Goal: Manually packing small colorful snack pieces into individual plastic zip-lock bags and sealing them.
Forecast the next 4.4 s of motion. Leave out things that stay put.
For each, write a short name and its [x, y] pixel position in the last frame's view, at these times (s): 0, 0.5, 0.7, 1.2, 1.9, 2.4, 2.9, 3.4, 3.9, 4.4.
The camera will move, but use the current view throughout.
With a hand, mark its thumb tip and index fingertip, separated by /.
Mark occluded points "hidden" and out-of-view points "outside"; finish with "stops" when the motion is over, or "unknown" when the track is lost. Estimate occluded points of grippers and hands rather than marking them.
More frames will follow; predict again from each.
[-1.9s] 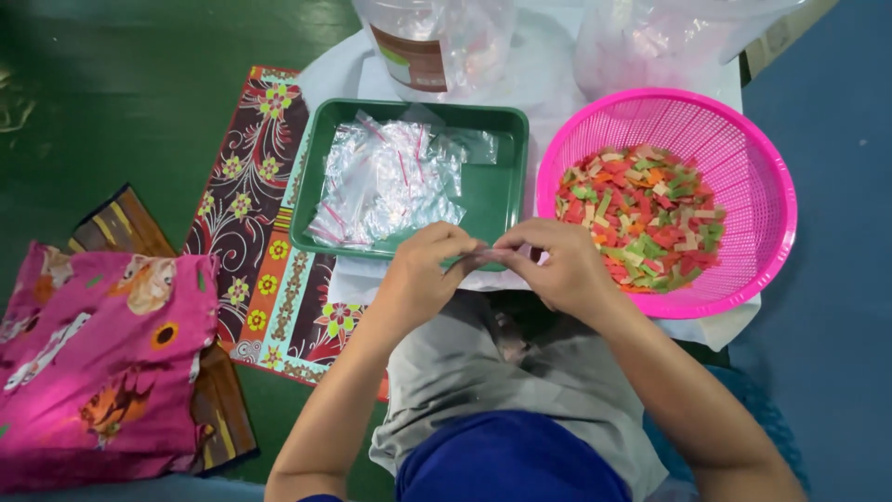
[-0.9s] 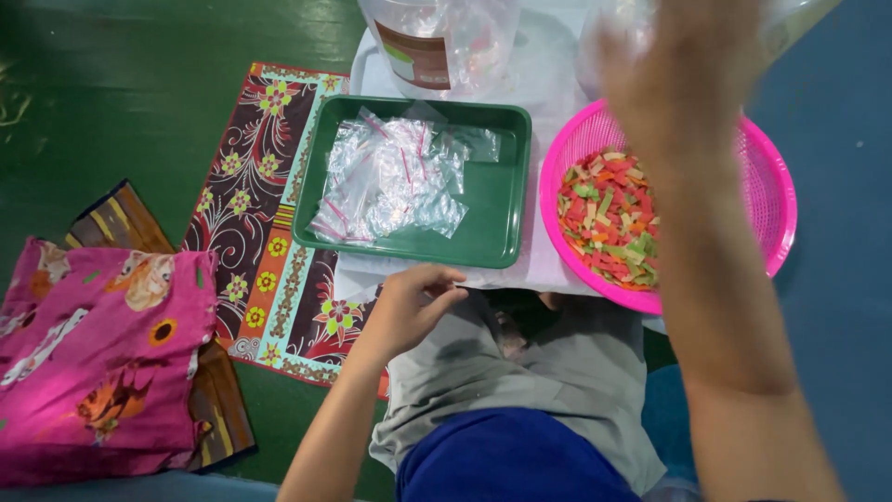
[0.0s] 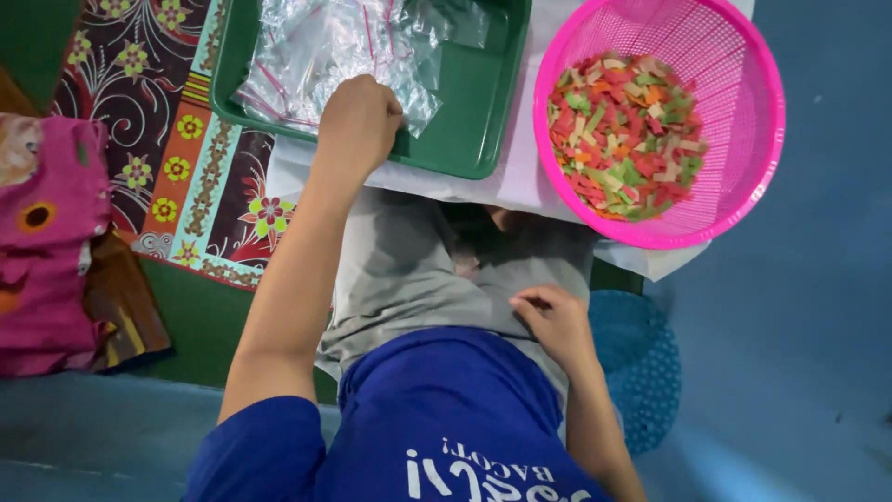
small clear zip-lock bag: [401, 106] [424, 128] [486, 244] [493, 273] [481, 261] [487, 289] [473, 222] [456, 200] [471, 133] [474, 140]
left hand: [397, 120]/[396, 116] [418, 120]/[422, 130] [457, 220]/[460, 220] [476, 288]/[489, 270] [476, 286]/[471, 288] [465, 305]/[463, 295] [461, 236]/[466, 222] [442, 213]/[441, 198] [462, 139]/[464, 108] [467, 148]/[465, 108]
right hand: [516, 306]/[518, 302] [484, 279]/[491, 238] [510, 256]/[507, 234] [504, 287]/[501, 274] [492, 288]/[492, 280] [495, 295]/[505, 301] [589, 176]/[598, 156] [592, 169]/[587, 154] [578, 127]/[585, 104] [488, 129]/[488, 103]

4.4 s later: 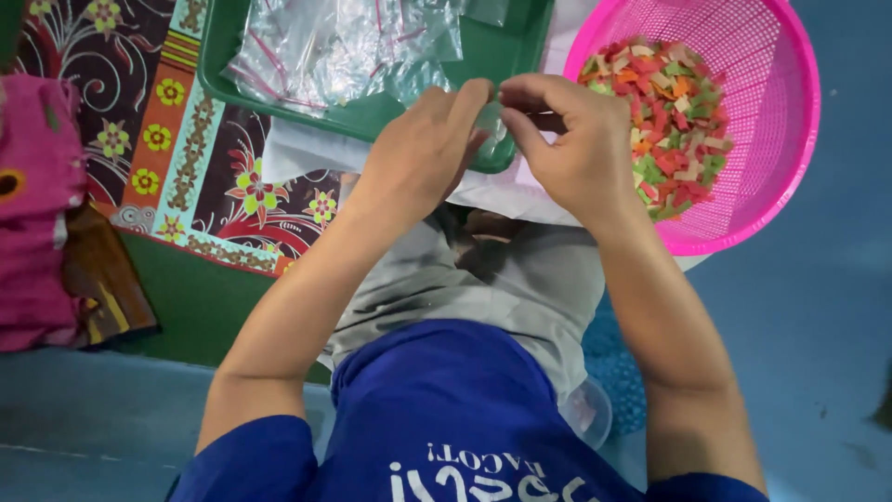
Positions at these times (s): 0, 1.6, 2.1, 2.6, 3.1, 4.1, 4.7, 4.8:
small clear zip-lock bag: hidden hidden hidden [292, 25] [316, 62] [500, 254] [484, 237] [482, 238]
left hand: [481, 134]/[481, 91] [452, 235]/[455, 219] [414, 216]/[417, 202] [317, 46]/[290, 13] [307, 43]/[313, 48] [488, 264]/[495, 247] [497, 273]/[491, 271] [499, 274]/[492, 272]

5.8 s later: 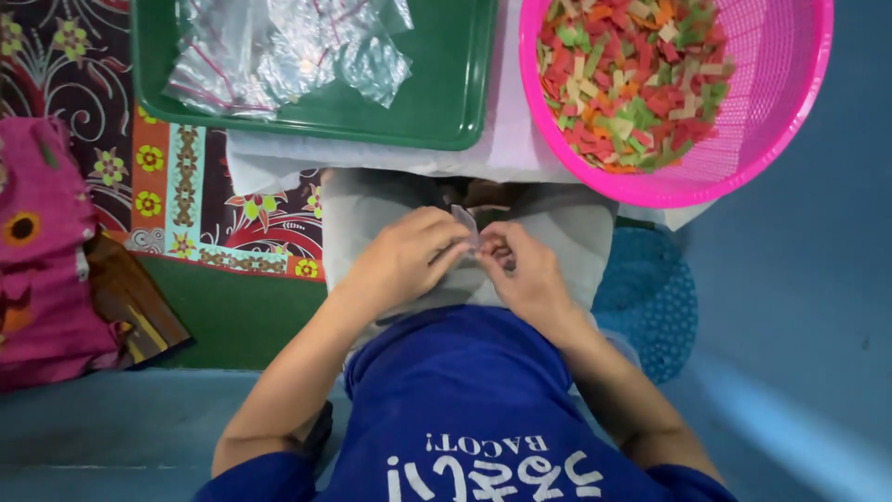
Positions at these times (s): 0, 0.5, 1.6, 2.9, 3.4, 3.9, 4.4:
small clear zip-lock bag: [467, 230] [460, 225] [396, 129] [436, 95] [426, 99] [410, 101] [424, 103]
left hand: [464, 242]/[467, 238] [449, 234]/[449, 231] [400, 152]/[393, 144] [431, 114]/[417, 68] [426, 119]/[414, 75] [413, 118]/[402, 82] [421, 127]/[414, 78]
right hand: [474, 258]/[485, 235] [482, 242]/[491, 218] [617, 93]/[613, 71] [462, 86]/[437, 70] [528, 40]/[510, 27] [587, 79]/[579, 67] [459, 98]/[460, 82]

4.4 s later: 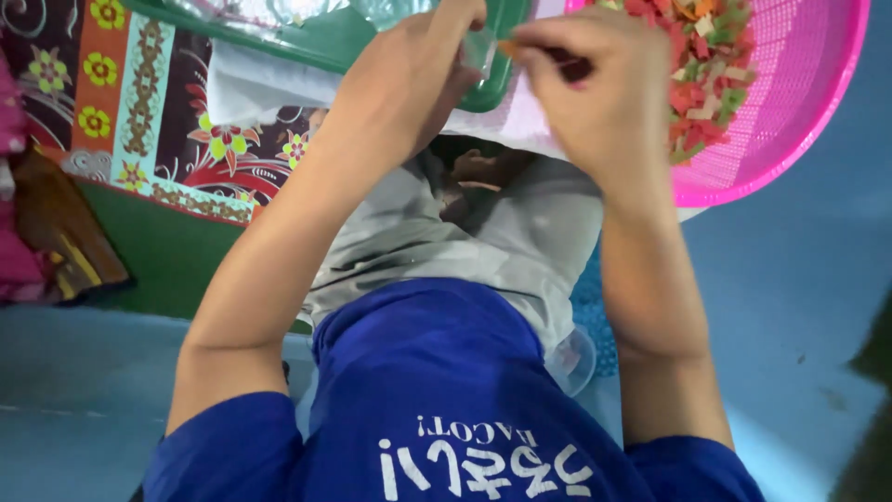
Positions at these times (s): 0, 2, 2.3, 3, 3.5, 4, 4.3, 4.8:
small clear zip-lock bag: [478, 53] outside hidden hidden hidden hidden hidden hidden
small clear zip-lock bag: hidden hidden hidden hidden outside [464, 189] [477, 195] [464, 189]
left hand: [467, 80]/[475, 21] [452, 179]/[462, 132] [449, 207]/[462, 177] outside outside [470, 209]/[472, 174] [459, 203]/[459, 202] [469, 220]/[465, 218]
right hand: [518, 54]/[524, 35] outside outside [491, 248]/[492, 237] [477, 225]/[483, 195] [471, 207]/[470, 197] [484, 207]/[490, 195] [463, 217]/[472, 208]

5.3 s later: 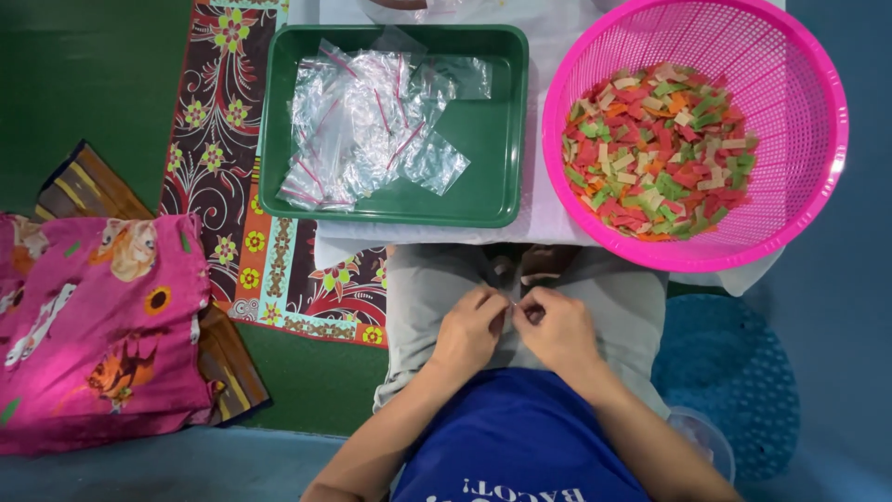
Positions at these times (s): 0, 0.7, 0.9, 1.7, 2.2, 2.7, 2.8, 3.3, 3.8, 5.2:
small clear zip-lock bag: [511, 297] [510, 310] [513, 310] [493, 299] [460, 228] [487, 192] [485, 201] [499, 219] [506, 265] hidden
pinch of colorful snack pieces: hidden hidden hidden hidden [630, 171] [517, 172] [483, 174] hidden hidden hidden
left hand: [502, 307]/[507, 305] [501, 319]/[505, 317] [498, 321]/[502, 318] [482, 313]/[486, 300] [448, 243]/[448, 233] [474, 204]/[468, 179] [474, 203]/[467, 175] [490, 223]/[481, 220] [487, 263]/[502, 244] [477, 302]/[480, 277]
right hand: [517, 313]/[523, 315] [514, 313]/[521, 309] [525, 316]/[527, 308] [615, 208]/[624, 198] [639, 179]/[632, 167] [526, 173]/[528, 152] [492, 181]/[491, 166] [501, 225]/[516, 205] [509, 266]/[512, 251] unknown

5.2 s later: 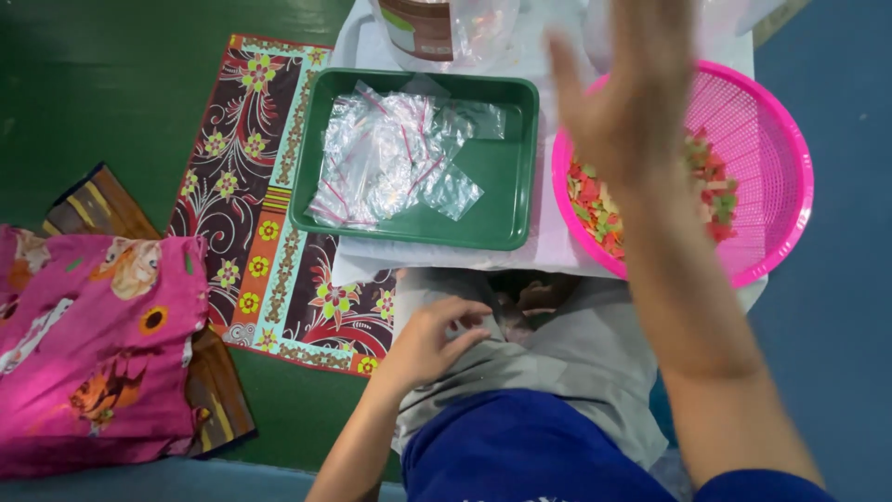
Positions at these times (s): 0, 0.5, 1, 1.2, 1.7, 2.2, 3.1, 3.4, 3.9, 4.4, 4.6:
small clear zip-lock bag: hidden hidden [423, 196] [412, 212] [520, 334] [517, 339] [519, 341] [525, 333] [496, 287] [482, 282] [481, 271]
left hand: [485, 334]/[488, 310] [442, 251]/[439, 239] [428, 202]/[427, 197] [434, 215]/[426, 212] [515, 349]/[514, 340] [522, 349]/[515, 345] [507, 352]/[509, 338] [507, 331]/[512, 327] [472, 305]/[474, 290] [460, 298]/[459, 284] [457, 287]/[455, 273]

